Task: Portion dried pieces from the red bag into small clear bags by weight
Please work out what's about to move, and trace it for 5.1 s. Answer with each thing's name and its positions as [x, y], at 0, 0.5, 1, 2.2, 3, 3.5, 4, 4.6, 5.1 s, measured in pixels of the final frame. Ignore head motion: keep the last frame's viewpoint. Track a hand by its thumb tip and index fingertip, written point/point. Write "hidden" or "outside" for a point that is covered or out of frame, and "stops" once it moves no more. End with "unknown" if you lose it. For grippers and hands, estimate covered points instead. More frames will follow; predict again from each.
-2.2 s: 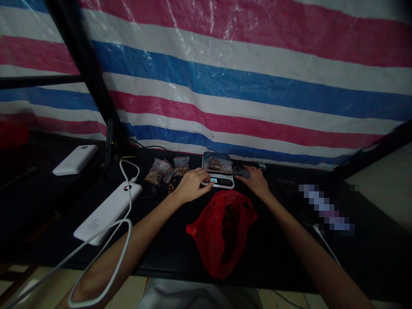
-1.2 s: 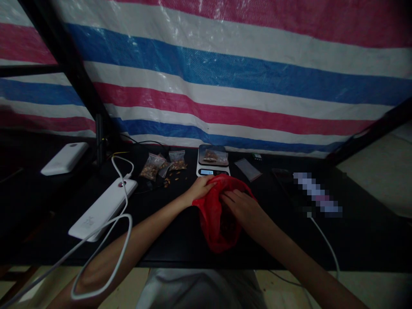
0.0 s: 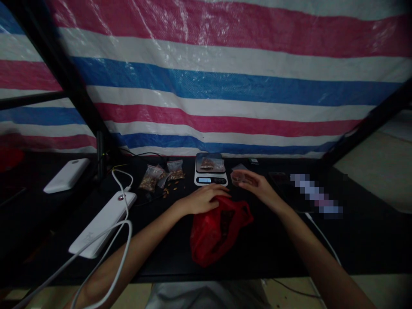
small clear plastic scoop cup: [238, 178] [236, 162] [228, 154] [237, 171] [234, 172] [232, 172] hidden hidden hidden
small clear zip bag with dried pieces: [212, 165] [217, 163] [219, 157] [209, 163] [209, 163] [209, 163] [209, 164] [202, 178] [201, 178]
left hand: [218, 201]/[233, 198] [223, 173]/[224, 160] [225, 163]/[223, 158] [194, 164]/[194, 156] [193, 175]/[199, 173] [195, 177]/[200, 176] [195, 177]/[200, 178] [199, 170]/[200, 169] [197, 169]/[197, 170]
right hand: [238, 184]/[233, 173] [232, 166]/[234, 159] [228, 159]/[223, 153] [235, 174]/[237, 164] [231, 175]/[233, 165] [229, 175]/[232, 165] [218, 161]/[219, 164] [209, 170]/[208, 168] [210, 171]/[210, 168]

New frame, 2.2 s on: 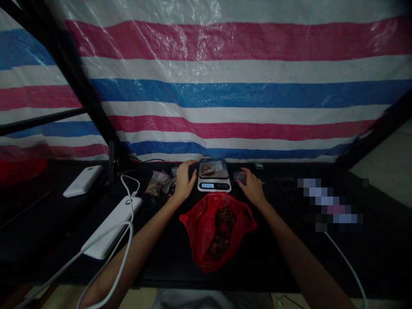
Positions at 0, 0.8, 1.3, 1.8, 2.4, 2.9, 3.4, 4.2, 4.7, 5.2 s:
small clear plastic scoop cup: [240, 177] [237, 177] [235, 177] hidden hidden hidden hidden hidden hidden [231, 179]
small clear zip bag with dried pieces: [212, 168] [212, 168] [212, 168] [211, 169] [204, 184] [202, 183] [202, 186] [204, 192] [193, 178] [170, 172]
left hand: [196, 170]/[196, 162] [195, 181]/[201, 178] [197, 182]/[203, 182] [197, 183]/[203, 183] [201, 175]/[202, 174] [198, 174]/[199, 176] [198, 175]/[200, 178] [206, 184]/[208, 185] [189, 168]/[191, 170] [162, 164]/[159, 159]
right hand: [238, 179]/[240, 169] [234, 180]/[236, 171] [232, 181]/[235, 170] [221, 166]/[221, 169] [211, 176]/[209, 174] [211, 177]/[212, 174] [211, 178]/[215, 174] [209, 184]/[209, 184] [224, 170]/[220, 167] [244, 180]/[245, 179]

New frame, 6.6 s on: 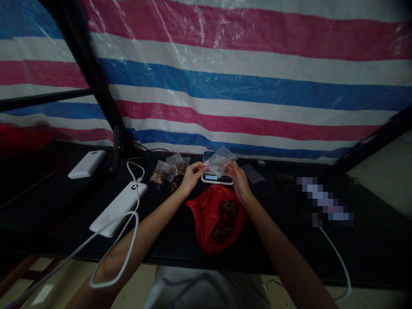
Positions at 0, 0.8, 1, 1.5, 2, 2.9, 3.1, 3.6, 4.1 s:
small clear zip bag: [220, 161] [211, 177] [211, 178] [212, 177] [212, 176] [211, 177] stops
left hand: [210, 167]/[209, 169] [212, 173]/[208, 179] [213, 174]/[210, 179] [213, 174]/[212, 179] [212, 177]/[209, 179] [217, 186]/[217, 166] [217, 188]/[215, 167] [215, 183]/[215, 168] [219, 187]/[215, 169]
right hand: [233, 162]/[222, 162] [209, 179]/[207, 175] [210, 179]/[206, 174] [215, 176]/[210, 174] [217, 174]/[213, 168] [218, 174]/[215, 174] [217, 175]/[213, 174] [211, 176]/[211, 178] [213, 174]/[212, 176]

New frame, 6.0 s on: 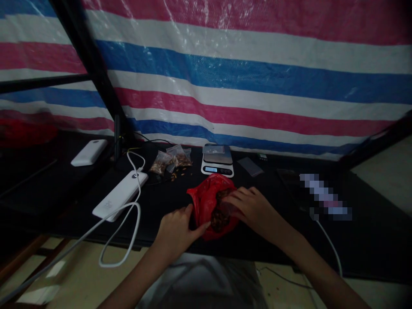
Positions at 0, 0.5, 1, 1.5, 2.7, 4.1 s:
small clear plastic scoop cup: [226, 205] [223, 205] [220, 205] [228, 179] [242, 157] [234, 156]
small clear zip bag: [216, 150] [216, 150] [216, 150] [216, 150] [224, 152] [222, 150]
left hand: [206, 221]/[194, 214] [198, 199]/[204, 203] [192, 193]/[195, 187] [194, 202]/[210, 196] [225, 156]/[224, 146] [225, 153]/[225, 143]
right hand: [232, 209]/[224, 203] [224, 210]/[214, 204] [216, 208]/[210, 196] [228, 184]/[223, 171] [238, 160]/[241, 153] [237, 164]/[233, 151]

